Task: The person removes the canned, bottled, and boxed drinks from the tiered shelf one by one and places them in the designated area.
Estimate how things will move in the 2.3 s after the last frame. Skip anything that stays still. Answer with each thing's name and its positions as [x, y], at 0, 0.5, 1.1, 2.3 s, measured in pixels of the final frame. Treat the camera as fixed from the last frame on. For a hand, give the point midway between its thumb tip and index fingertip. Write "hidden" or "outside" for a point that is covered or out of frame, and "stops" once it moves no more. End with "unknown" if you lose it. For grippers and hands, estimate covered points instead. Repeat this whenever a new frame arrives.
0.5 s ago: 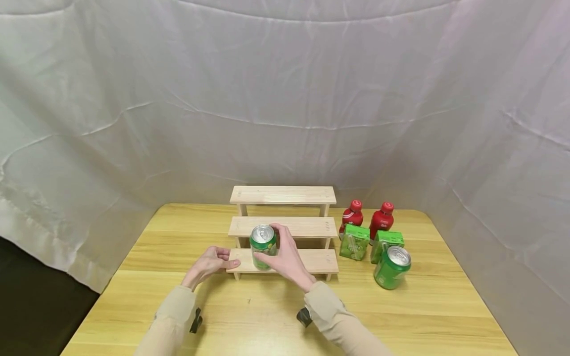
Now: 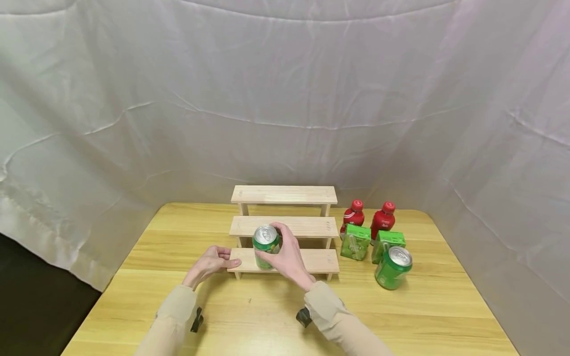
green soda can: [266, 245] [285, 247] [329, 246] [361, 260]
right hand: [265, 238] [284, 240] [330, 238] [363, 253]

